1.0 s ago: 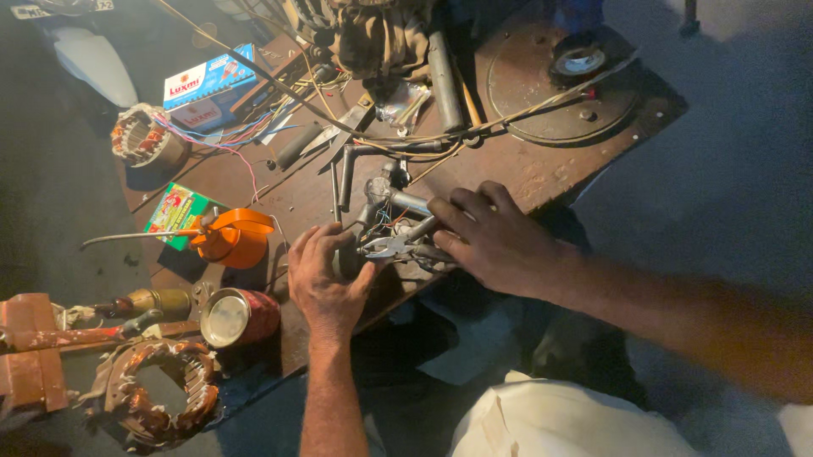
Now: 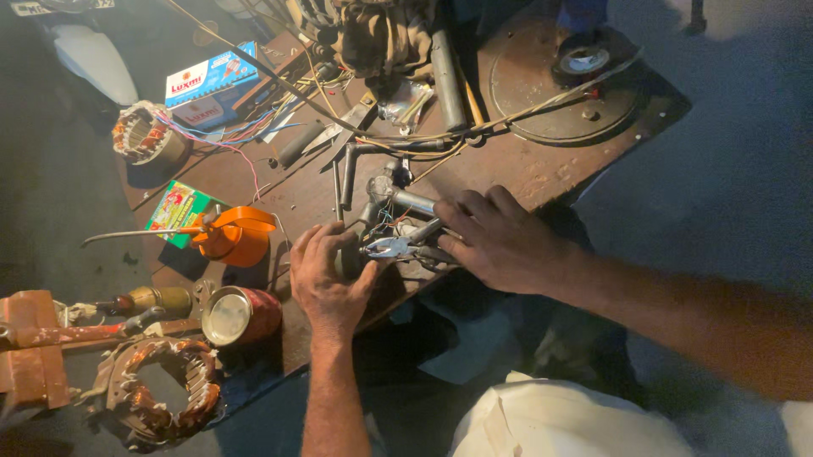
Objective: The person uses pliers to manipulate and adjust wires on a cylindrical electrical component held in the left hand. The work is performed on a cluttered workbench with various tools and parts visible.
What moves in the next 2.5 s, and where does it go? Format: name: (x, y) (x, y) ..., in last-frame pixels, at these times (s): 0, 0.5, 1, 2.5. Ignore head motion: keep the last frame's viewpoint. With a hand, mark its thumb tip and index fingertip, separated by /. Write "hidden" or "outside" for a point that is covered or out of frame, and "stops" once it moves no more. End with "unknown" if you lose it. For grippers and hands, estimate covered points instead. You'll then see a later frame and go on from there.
right hand: (462, 263)/(447, 238) (454, 280)/(441, 252) (453, 285)/(442, 251) (461, 268)/(446, 241)

